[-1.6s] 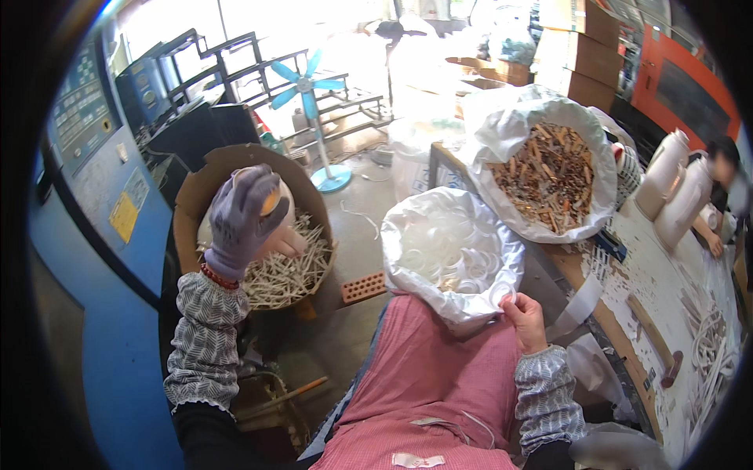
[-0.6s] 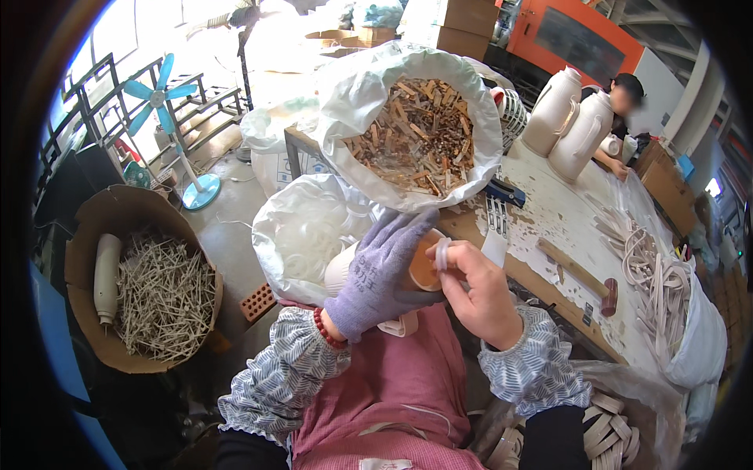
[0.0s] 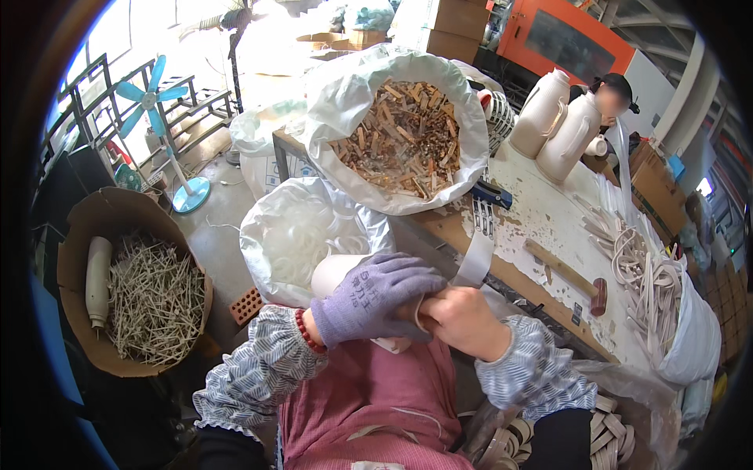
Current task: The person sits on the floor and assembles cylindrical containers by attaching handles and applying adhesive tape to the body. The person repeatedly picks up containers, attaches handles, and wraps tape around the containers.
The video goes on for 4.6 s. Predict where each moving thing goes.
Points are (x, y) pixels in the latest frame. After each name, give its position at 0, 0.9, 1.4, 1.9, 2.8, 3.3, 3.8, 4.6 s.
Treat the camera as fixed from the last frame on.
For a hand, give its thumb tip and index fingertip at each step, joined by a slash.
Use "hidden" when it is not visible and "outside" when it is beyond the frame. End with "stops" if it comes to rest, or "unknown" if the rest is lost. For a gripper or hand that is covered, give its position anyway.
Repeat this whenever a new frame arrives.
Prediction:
pink thermos shell: (359, 288) (353, 386) (370, 395) (371, 400) (360, 376) (351, 390) (335, 384) (349, 374)
copper trim strip: hidden hidden hidden hidden hidden (351, 322) (346, 375) hidden
left hand: (421, 336)/(439, 284) (291, 371)/(296, 341) (350, 349)/(348, 322) (350, 363)/(353, 348) (339, 401)/(342, 375) (343, 352)/(340, 337) (335, 392)/(331, 377) (336, 416)/(333, 381)
right hand: (418, 317)/(419, 312) (426, 174)/(424, 173) (360, 341)/(356, 331) (372, 353)/(367, 343) (415, 181)/(420, 177) (347, 334)/(340, 327) (351, 377)/(344, 365) (352, 410)/(349, 386)

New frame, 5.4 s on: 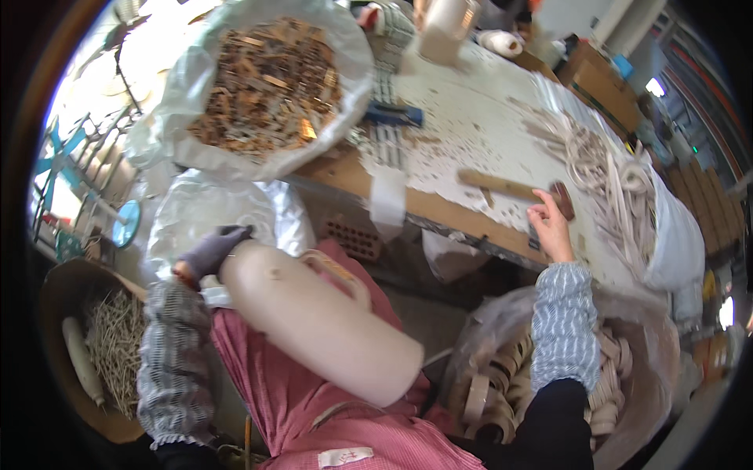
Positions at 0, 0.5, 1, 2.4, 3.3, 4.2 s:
pink thermos shell: (320, 320) (304, 306) (228, 290) (261, 301) (332, 452) (282, 438)
copper trim strip: (339, 270) (296, 246) (184, 260) (243, 235) hidden hidden
pink thermos base ring: hidden (493, 375) (345, 423) (391, 275) hidden hidden
pink carrying handle strap: hidden hidden hidden hidden (467, 336) (236, 310)
left hand: (243, 232)/(248, 234) (217, 284)/(214, 262) (148, 331)/(163, 324) (143, 309)/(139, 278) (337, 328)/(363, 309) (251, 409)/(250, 400)
right hand: (531, 211)/(532, 205) (484, 385)/(500, 358) (375, 443)/(351, 422) (394, 238)/(370, 239) (512, 230)/(476, 195) (331, 387)/(322, 375)

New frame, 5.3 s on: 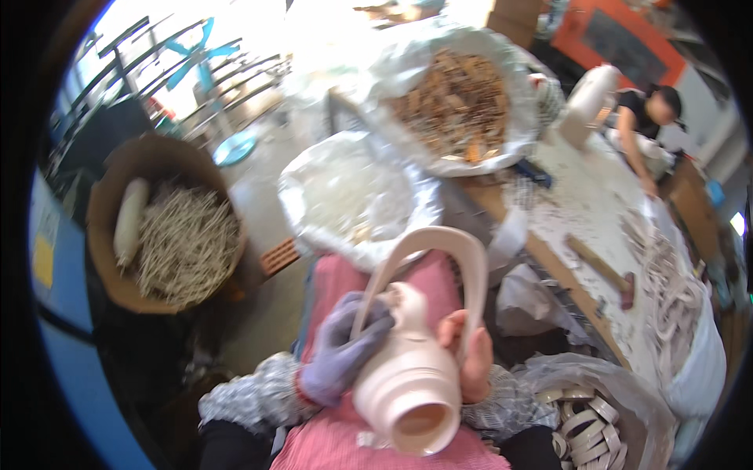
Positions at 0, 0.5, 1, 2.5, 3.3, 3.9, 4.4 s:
pink thermos shell: (406, 370) (588, 154) hidden hidden hidden hidden hidden
pink thermos shell: hidden hidden hidden (163, 417) (173, 425) (190, 398) (207, 270)
pink carrying handle strap: (435, 237) (581, 167) hidden hidden hidden hidden hidden
long wooden stick: (243, 388) (243, 388) (243, 388) (223, 383) (225, 378) (190, 391) hidden
left hand: (382, 324)/(387, 324) (301, 230)/(313, 219) (255, 435)/(242, 428) (227, 386)/(223, 379) (209, 439)/(186, 437) (206, 443)/(195, 431) (282, 384)/(286, 378)
right hand: (487, 330)/(448, 318) (598, 162)/(599, 158) (445, 186)/(442, 184) (240, 366)/(236, 362) (279, 343)/(260, 349) (232, 351)/(223, 345) (287, 245)/(267, 264)

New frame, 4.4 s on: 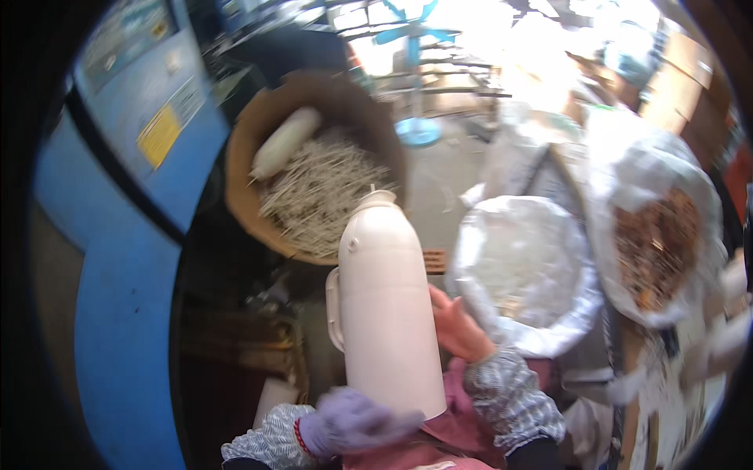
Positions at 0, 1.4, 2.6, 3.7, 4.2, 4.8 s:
pink thermos shell: (386, 308) (471, 348) (605, 374) (658, 394) (504, 379) (505, 367)
left hand: (375, 424)/(384, 423) (418, 268)/(411, 264) (597, 400)/(648, 340) (593, 416)/(624, 397) (544, 267)/(527, 262) (504, 310)/(516, 265)
right hand: (457, 295)/(419, 290) (618, 312)/(618, 304) (619, 388)/(628, 364) (656, 360)/(658, 352) (642, 358)/(646, 351) (641, 367)/(650, 357)

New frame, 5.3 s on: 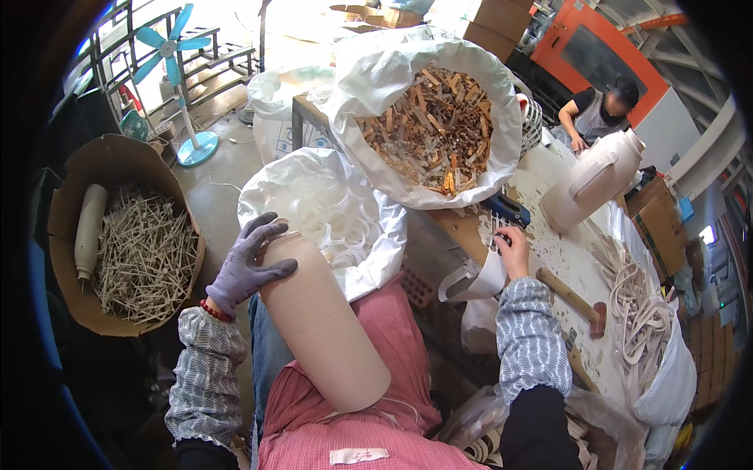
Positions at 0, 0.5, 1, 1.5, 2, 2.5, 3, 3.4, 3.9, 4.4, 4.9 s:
pink thermos shell: (322, 320) (309, 321) (308, 320) (313, 321) (307, 359) (321, 363) (349, 389) (349, 389) (339, 390) (338, 389) (343, 357)
small label sticker: (500, 236) (410, 292) (302, 314) (305, 309) hidden hidden hidden hidden hidden hidden hidden
copper trim strip: hidden hidden hidden hidden hidden hidden (329, 304) (339, 312) (333, 339) hidden hidden
left hand: (293, 268)/(284, 227) (286, 286)/(279, 239) (284, 288)/(289, 260) (296, 313)/(285, 259) (290, 294)/(284, 276) (271, 344)/(271, 322) (324, 312)/(324, 293) (332, 331)/(332, 308) (322, 351)/(330, 331) (331, 345)/(331, 335) (313, 381)/(323, 356)
right hand: (497, 242)/(499, 232) (409, 289)/(414, 287) (312, 307)/(319, 307) (310, 305)/(324, 300) (363, 244)/(360, 237) (436, 177)/(443, 177) (335, 300)/(329, 291) (342, 316)/(340, 307) (352, 344)/(346, 329) (347, 346)/(345, 335) (472, 187)/(472, 183)

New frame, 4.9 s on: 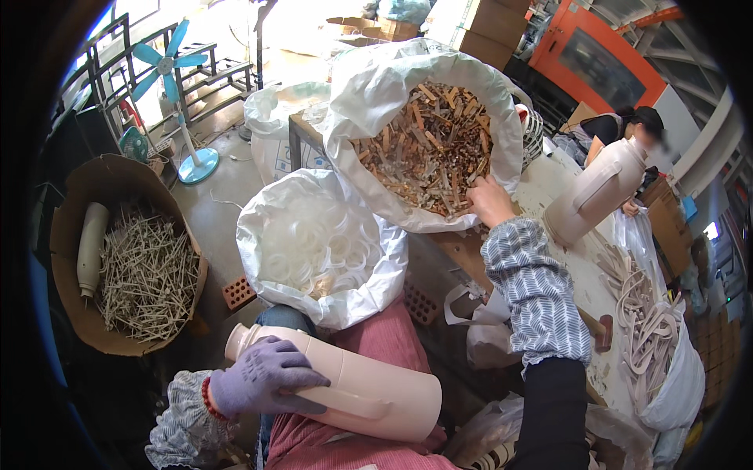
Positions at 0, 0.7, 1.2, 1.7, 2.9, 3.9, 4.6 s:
pink thermos shell: (344, 384) (318, 400) (308, 393) (319, 392) (469, 343) (469, 326) (422, 339)
copper trim strip: hidden (329, 386) (323, 410) (306, 428) (500, 298) hidden (444, 277)
wooden-handled mallet: (600, 330) (600, 330) (600, 330) (600, 330) (588, 296) (496, 271) (570, 316)
left hand: (314, 408)/(323, 385) (316, 398)/(316, 380) (311, 432)/(307, 407) (303, 444)/(291, 419) (420, 257)/(427, 251) (406, 248)/(414, 244) (352, 266)/(360, 247)
right hand: (474, 204)/(473, 200) (336, 396)/(327, 386) (332, 416)/(326, 406) (325, 440)/(323, 428) (582, 309)/(589, 294) (511, 269)/(518, 256) (496, 449)/(514, 444)

